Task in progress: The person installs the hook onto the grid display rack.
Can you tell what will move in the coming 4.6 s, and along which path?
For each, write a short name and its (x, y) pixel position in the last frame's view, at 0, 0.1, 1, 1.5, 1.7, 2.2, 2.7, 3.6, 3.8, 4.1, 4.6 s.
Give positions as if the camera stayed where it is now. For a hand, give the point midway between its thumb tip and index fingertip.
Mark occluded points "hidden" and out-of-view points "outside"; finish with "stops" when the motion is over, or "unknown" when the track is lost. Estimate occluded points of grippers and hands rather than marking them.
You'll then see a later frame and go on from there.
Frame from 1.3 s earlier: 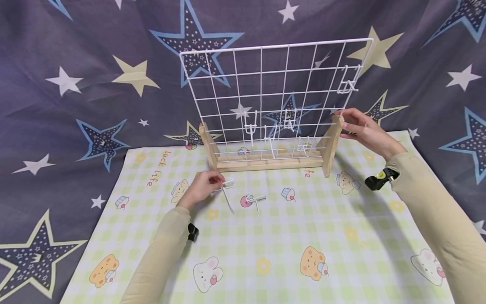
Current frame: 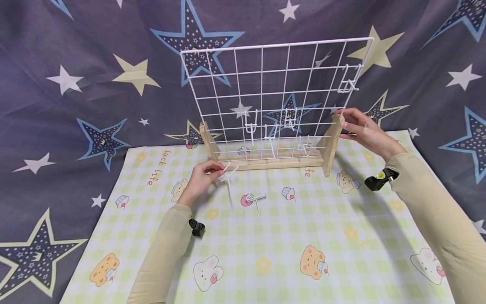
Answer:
long white wire hook: (229, 180) (229, 178) (235, 169) (238, 166) (238, 164) (238, 159) (238, 154) stops
left hand: (218, 170) (218, 169) (224, 163) (227, 157) (227, 156) (226, 152) (226, 147) (226, 150) (225, 153) (225, 159) (226, 166)

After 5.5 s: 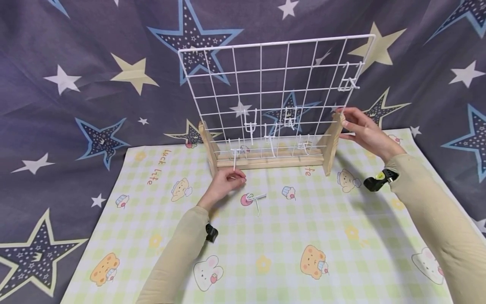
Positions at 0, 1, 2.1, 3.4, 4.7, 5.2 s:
short white wire hook: (257, 199) (257, 202) (246, 196) (240, 201) stops
left hand: (239, 179) (261, 192) (243, 187) (233, 191) (238, 197) (238, 197)

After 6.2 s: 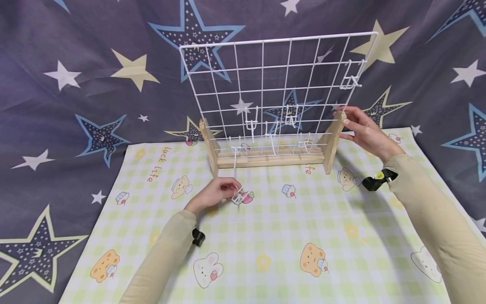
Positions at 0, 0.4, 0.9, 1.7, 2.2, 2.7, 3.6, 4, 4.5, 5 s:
short white wire hook: (238, 198) (233, 195) (226, 187) (214, 179) (210, 169) (209, 159) (210, 139) (208, 127) (204, 116) (202, 104)
left hand: (233, 191) (228, 188) (221, 183) (207, 174) (203, 165) (200, 156) (199, 135) (197, 123) (194, 113) (192, 101)

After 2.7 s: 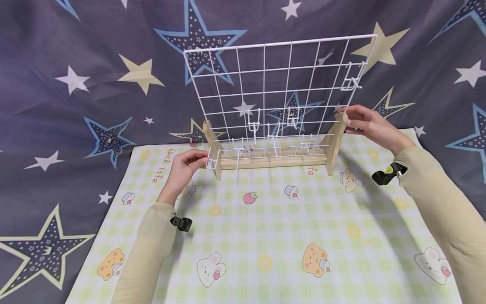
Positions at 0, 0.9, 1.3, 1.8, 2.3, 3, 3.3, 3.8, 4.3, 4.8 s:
short white wire hook: (213, 160) (213, 140) (211, 129) (207, 118) (205, 106) (203, 94) stops
left hand: (203, 157) (203, 137) (200, 124) (197, 115) (196, 104) (194, 91) (193, 87) (193, 85) (194, 92) (193, 97)

